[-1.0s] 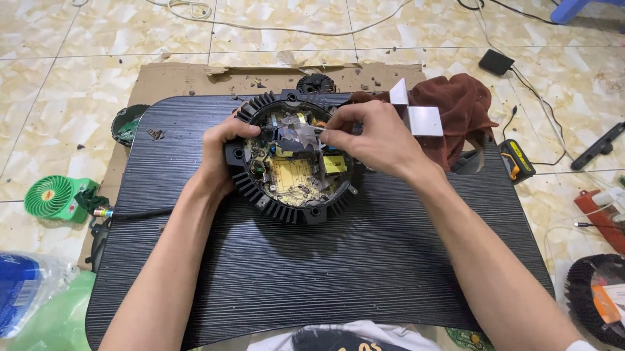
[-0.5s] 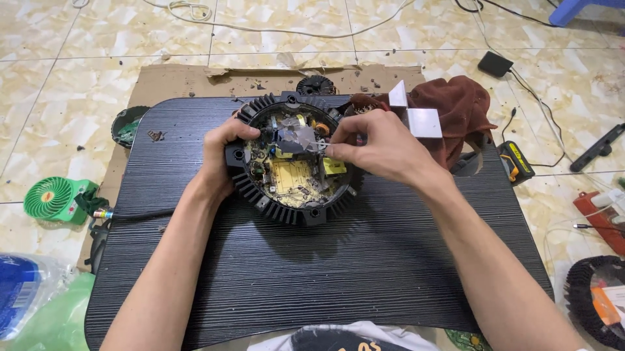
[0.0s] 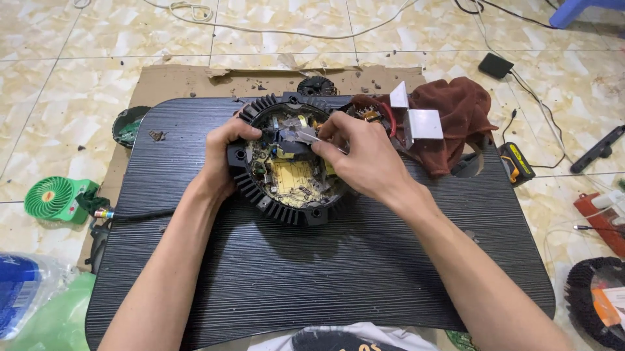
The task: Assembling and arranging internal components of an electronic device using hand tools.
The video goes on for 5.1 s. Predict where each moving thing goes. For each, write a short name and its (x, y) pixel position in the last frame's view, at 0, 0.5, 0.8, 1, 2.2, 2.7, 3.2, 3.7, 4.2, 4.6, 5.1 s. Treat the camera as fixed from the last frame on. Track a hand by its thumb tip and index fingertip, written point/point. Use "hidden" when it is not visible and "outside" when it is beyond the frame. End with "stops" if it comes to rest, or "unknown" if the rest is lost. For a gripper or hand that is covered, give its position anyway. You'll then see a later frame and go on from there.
small translucent plastic sheet: (302, 136) (310, 126) (353, 105) (323, 121) (299, 135) (304, 132) (302, 133) (297, 126) (289, 125) (293, 124) (305, 105)
right hand: (322, 149)/(321, 143) (326, 129)/(317, 131) (358, 112)/(355, 110) (333, 124)/(332, 122) (314, 144)/(314, 145) (320, 143)/(322, 141) (317, 139)/(319, 141) (304, 131)/(299, 118) (303, 127)/(297, 128) (305, 127)/(297, 126) (316, 110)/(307, 107)

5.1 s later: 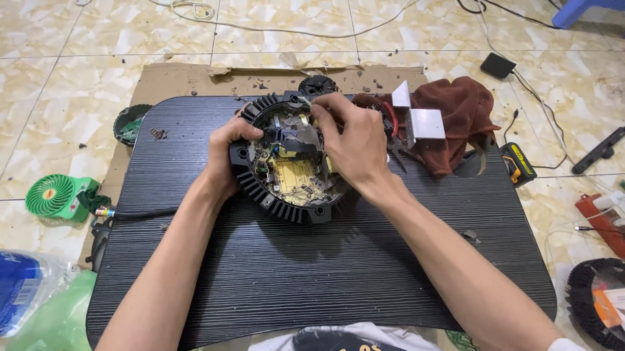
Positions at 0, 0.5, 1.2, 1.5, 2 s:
small translucent plastic sheet: (306, 104) (305, 126) (299, 126) stops
right hand: (317, 109)/(308, 106) (320, 130)/(317, 129) (309, 130)/(312, 131) stops

